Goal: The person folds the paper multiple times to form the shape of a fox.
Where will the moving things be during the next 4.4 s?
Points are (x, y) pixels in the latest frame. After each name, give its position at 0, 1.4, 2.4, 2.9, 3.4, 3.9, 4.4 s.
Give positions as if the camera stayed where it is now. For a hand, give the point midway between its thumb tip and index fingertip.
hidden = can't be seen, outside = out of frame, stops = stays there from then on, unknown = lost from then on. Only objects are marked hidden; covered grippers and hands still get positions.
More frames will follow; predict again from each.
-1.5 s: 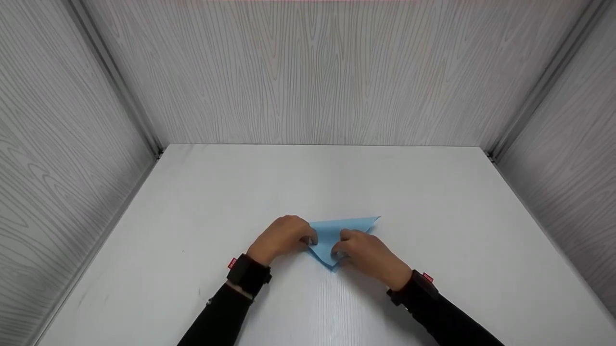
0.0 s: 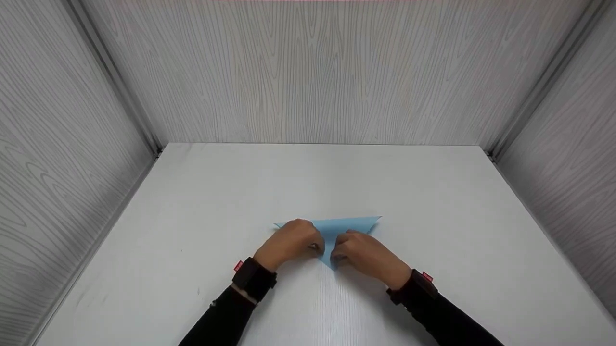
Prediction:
left hand: (317, 248) (314, 246) (311, 262) stops
right hand: (330, 256) (330, 259) (329, 260) (329, 244) (326, 229) stops

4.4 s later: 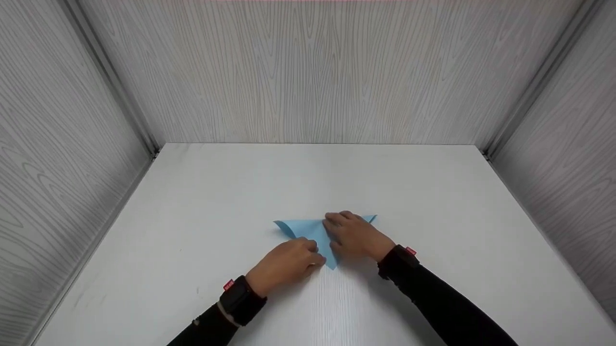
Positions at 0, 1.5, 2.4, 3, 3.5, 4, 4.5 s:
right hand: (324, 226) (326, 227) (339, 226) (347, 225) (364, 224) (380, 223) (378, 215)

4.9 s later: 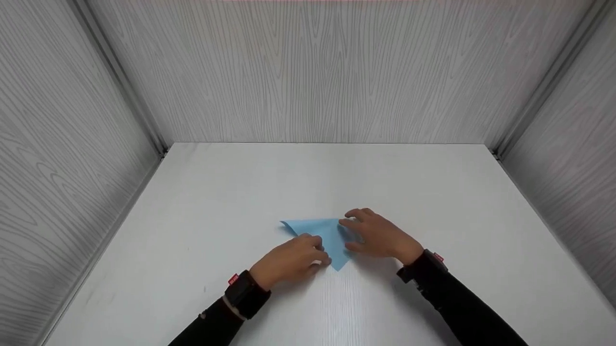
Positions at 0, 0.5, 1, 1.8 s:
left hand: (320, 262) (320, 261) (320, 258) (326, 225)
right hand: (341, 229) (339, 236) (339, 238) (335, 241)

